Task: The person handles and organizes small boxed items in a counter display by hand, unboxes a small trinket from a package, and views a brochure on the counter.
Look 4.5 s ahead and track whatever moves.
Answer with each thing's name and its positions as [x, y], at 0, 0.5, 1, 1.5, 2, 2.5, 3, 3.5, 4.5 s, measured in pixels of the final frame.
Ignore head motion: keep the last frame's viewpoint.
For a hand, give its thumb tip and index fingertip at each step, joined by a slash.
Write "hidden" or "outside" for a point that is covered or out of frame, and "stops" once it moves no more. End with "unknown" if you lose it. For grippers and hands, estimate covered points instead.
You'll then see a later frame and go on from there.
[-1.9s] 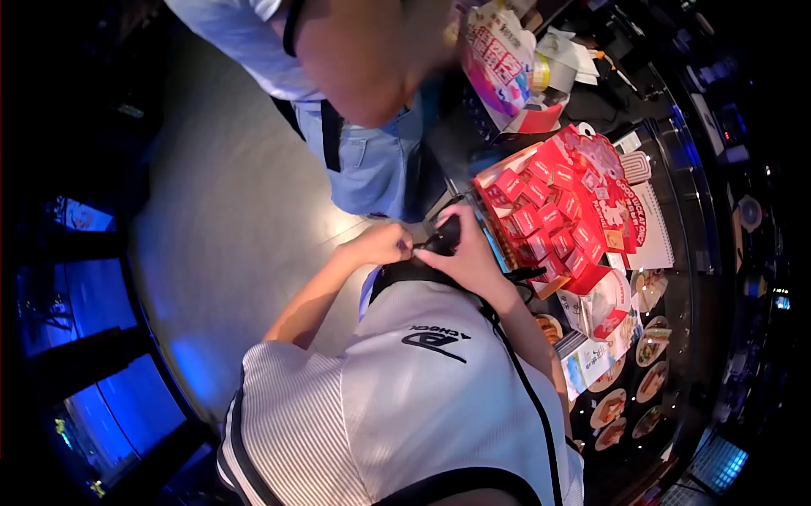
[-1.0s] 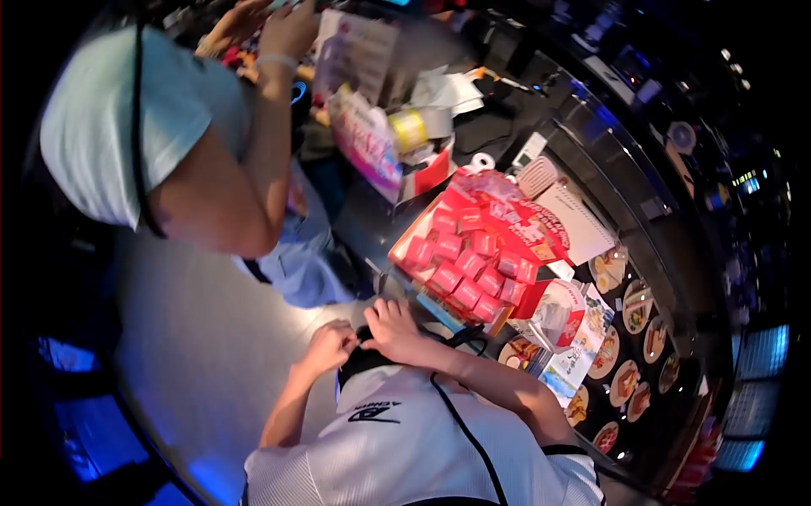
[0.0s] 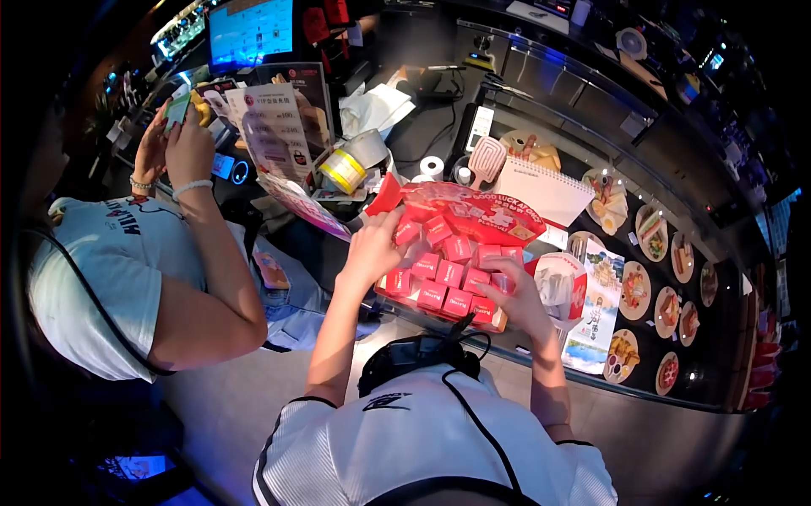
small red box: [407, 233] [445, 262] [399, 230] [411, 216] stops
left hand: [404, 245]/[400, 207] [438, 294]/[431, 246] [407, 246]/[387, 230] [423, 232]/[399, 222] [423, 237]/[402, 211] [411, 232]/[398, 207] [414, 237]/[392, 209] [400, 249]/[389, 231] [393, 260]/[394, 257]
right hand: [483, 289]/[487, 266] [446, 292]/[437, 250] [443, 244]/[430, 219] [442, 250]/[447, 223] [444, 247]/[456, 221] [435, 239]/[443, 216] [472, 240]/[473, 220] [456, 256]/[468, 228] [484, 263]/[491, 234]

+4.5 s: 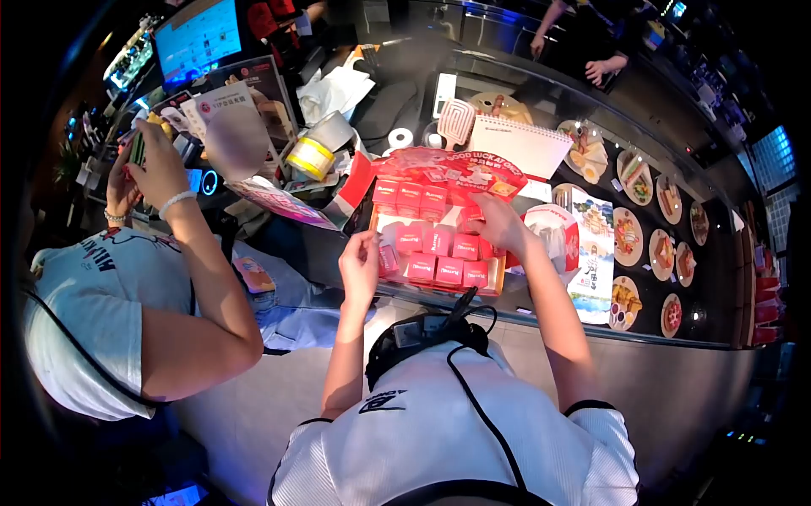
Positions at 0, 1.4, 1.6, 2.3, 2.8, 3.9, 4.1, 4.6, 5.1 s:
small red box: [471, 219] [459, 251] [446, 270] [457, 204] stops
small red box: [496, 216] [496, 216] [496, 216] [496, 216] [497, 211] [494, 228] [494, 221] [481, 206] [479, 207]
left hand: [375, 239]/[376, 236] [450, 284]/[464, 236] [434, 287]/[455, 252] [391, 221]/[387, 216] [394, 226]/[392, 223] [491, 248]/[478, 199] [487, 245]/[470, 195] [391, 243]/[378, 221] [389, 250]/[382, 233]
right hand: [469, 226]/[471, 195] [471, 281]/[457, 229] [468, 285]/[444, 235] [458, 217]/[464, 193] [494, 220]/[498, 194] [517, 249]/[506, 198] [508, 241]/[507, 190] [474, 226]/[484, 189] [473, 224]/[485, 190]

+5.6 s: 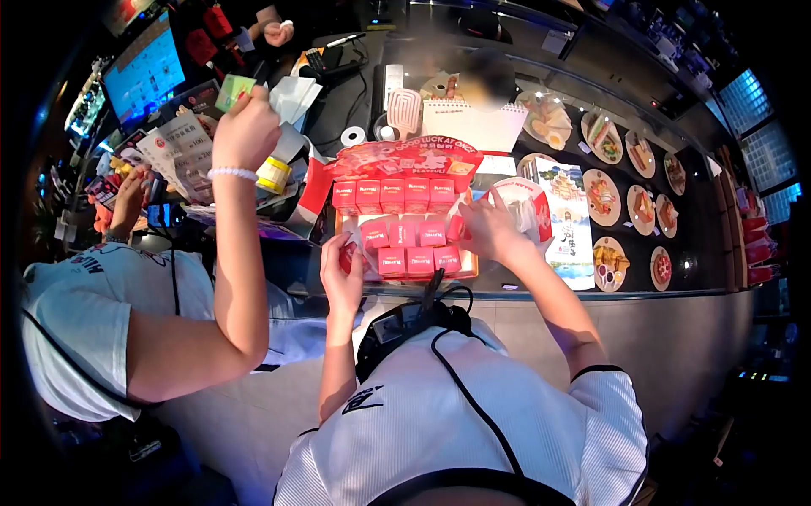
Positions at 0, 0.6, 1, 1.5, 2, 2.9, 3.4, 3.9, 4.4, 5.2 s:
small red box: [457, 228] [459, 240] [436, 250] [483, 205] [471, 206] [464, 193] stops
small red box: [350, 257] [352, 264] [352, 264] [351, 262] [349, 254] [352, 256] [352, 253] [349, 256] [340, 245] [340, 217]
left hand: [356, 251]/[348, 237] [417, 263]/[401, 224] [446, 274]/[424, 225] [361, 250]/[333, 230] [354, 252]/[335, 242] [356, 253]/[339, 248] [355, 250]/[339, 244] [358, 271]/[331, 242] [351, 256]/[328, 234] [354, 224]/[324, 208]
right hand: [461, 235]/[465, 209] [487, 253]/[459, 223] [464, 281]/[438, 220] [483, 222]/[488, 186] [462, 221]/[472, 190] [468, 199]/[459, 178] [469, 194]/[465, 187] [470, 204]/[474, 187] [375, 246]/[375, 220] [377, 236]/[380, 208]

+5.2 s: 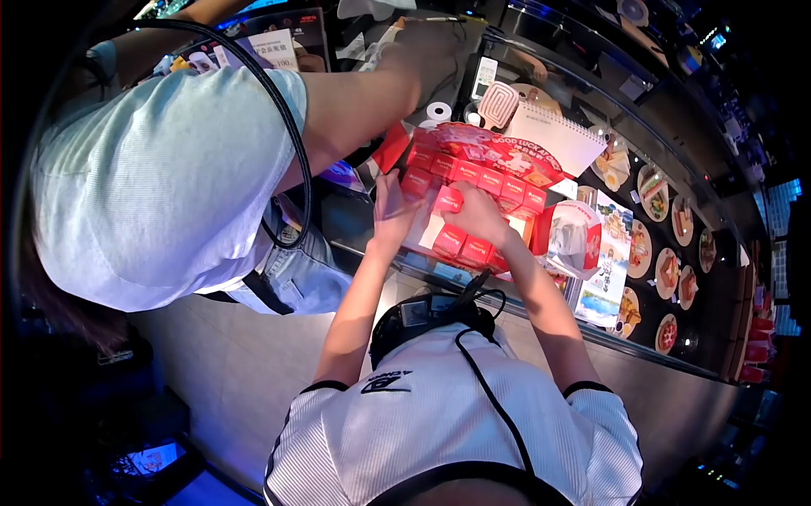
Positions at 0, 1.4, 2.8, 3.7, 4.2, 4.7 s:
small red box: [449, 201] [449, 205] hidden [439, 194] stops
small red box: hidden hidden hidden [472, 215] [503, 212] [479, 202]
left hand: [424, 195]/[400, 170] [366, 213]/[372, 221] [436, 208]/[423, 184] [428, 213]/[403, 177] [487, 232]/[496, 198] [475, 218]/[486, 187]
right hand: [444, 214]/[453, 188] [445, 224]/[451, 187] [444, 205]/[448, 183] [467, 229]/[476, 200] [495, 224]/[518, 198] [550, 272]/[555, 244]

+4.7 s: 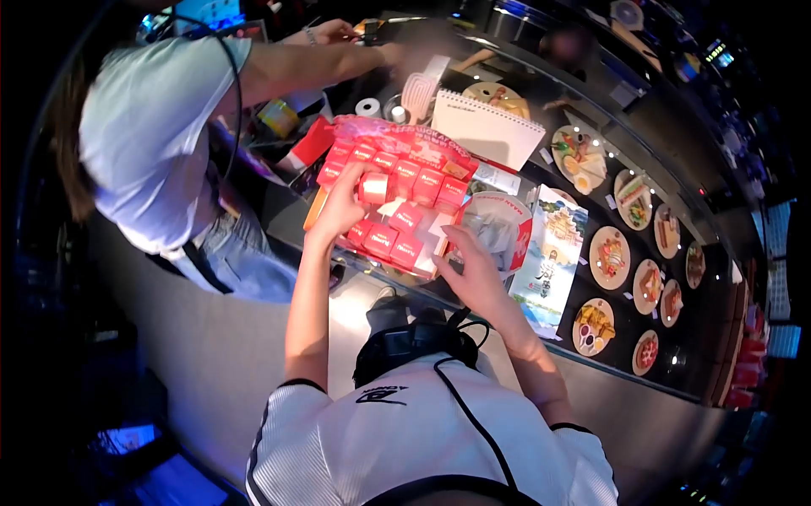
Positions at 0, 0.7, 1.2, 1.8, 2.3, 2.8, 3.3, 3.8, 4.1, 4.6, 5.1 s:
small red box: [407, 218] [407, 218] [399, 212] [391, 207] [393, 207] [395, 194] stops
small red box: [357, 233] [357, 233] [357, 233] [357, 233] [357, 233] [357, 233] [357, 227] [350, 223] [353, 234] [416, 233] [422, 207]
left hand: [369, 204]/[378, 173] [372, 204]/[367, 162] [386, 197]/[359, 155] [359, 209]/[345, 187] [338, 217]/[327, 204] [340, 223]/[332, 211] [352, 249]/[346, 211] [349, 237]/[338, 205] [326, 258]/[337, 191] [371, 238]/[379, 194] [378, 259]/[378, 217]
right hand: [438, 260]/[446, 231] [464, 253]/[466, 231] [408, 224]/[396, 213] [387, 204]/[403, 195] [397, 220]/[400, 197] [405, 205]/[411, 191] [386, 234]/[395, 210] [394, 231]/[393, 211] [377, 251]/[364, 203] [415, 255]/[414, 211] [411, 226]/[427, 196]

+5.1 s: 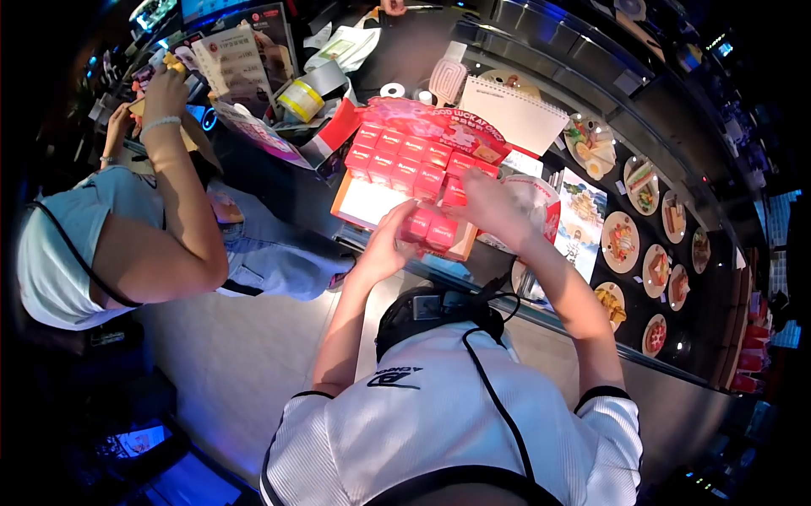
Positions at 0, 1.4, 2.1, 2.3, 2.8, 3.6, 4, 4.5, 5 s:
small red box: [417, 224] [416, 223] hidden hidden hidden [446, 227] stops
small red box: [442, 231] [442, 231] [443, 259] [447, 279] [444, 293] [478, 210] [479, 207] [479, 194] [476, 196]
left hand: [414, 247]/[414, 203] [421, 245]/[418, 205] [440, 283]/[455, 188] [443, 302]/[465, 194] [426, 292]/[460, 217] [457, 246]/[442, 208] [455, 245]/[445, 207] [446, 239]/[436, 200] [448, 242]/[438, 206]
right hand: [448, 212]/[462, 181] [449, 194]/[459, 178] [467, 285]/[444, 238] [474, 298]/[450, 255] [465, 307]/[441, 261] [477, 220]/[490, 190] [477, 219]/[490, 192] [473, 208]/[486, 185] [470, 211]/[485, 200]

